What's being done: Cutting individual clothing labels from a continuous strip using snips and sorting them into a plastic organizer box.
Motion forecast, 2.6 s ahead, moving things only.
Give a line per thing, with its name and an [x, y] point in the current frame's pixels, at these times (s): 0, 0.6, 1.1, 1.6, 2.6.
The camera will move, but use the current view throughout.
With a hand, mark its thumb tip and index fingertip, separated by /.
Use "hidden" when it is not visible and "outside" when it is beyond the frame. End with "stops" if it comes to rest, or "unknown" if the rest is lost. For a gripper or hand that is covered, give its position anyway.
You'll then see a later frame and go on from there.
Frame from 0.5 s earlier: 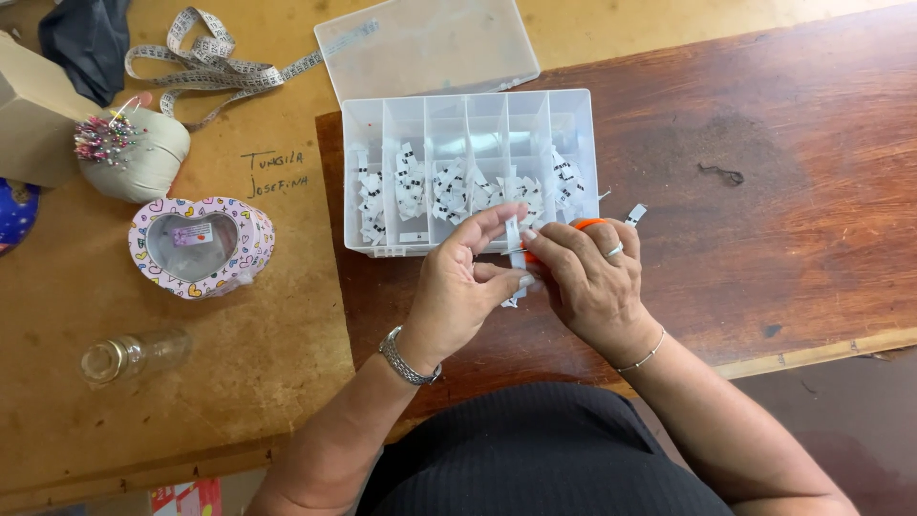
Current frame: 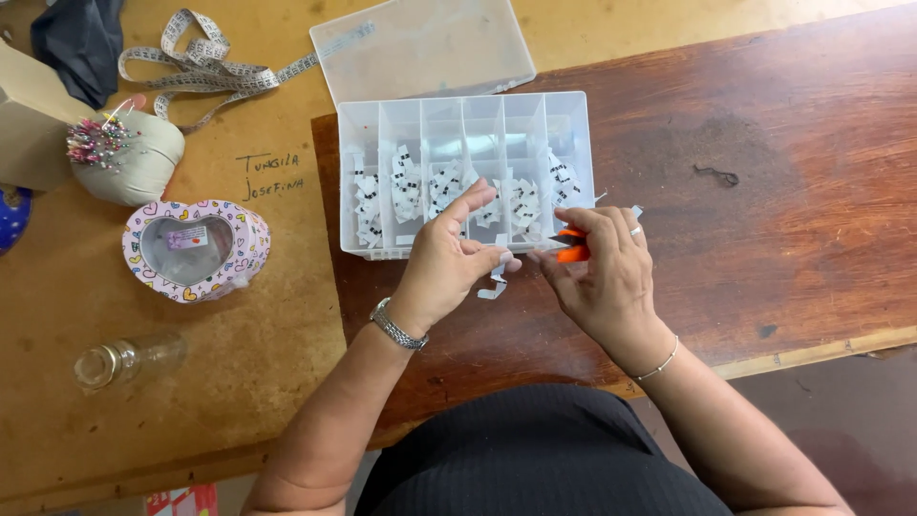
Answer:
orange thread snips: [572, 245] [569, 231] [561, 247] [562, 243] [573, 221]
white label strip: [497, 277] [523, 274] [521, 270] [511, 270] [515, 281]
left hand: [506, 258]/[492, 190] [531, 292]/[526, 270] [534, 286]/[525, 218] [514, 257]/[492, 189] [529, 281]/[530, 242]
right hand: [538, 246]/[563, 213] [524, 229]/[520, 228] [541, 263]/[547, 226] [543, 253]/[558, 217] [559, 225]/[569, 184]

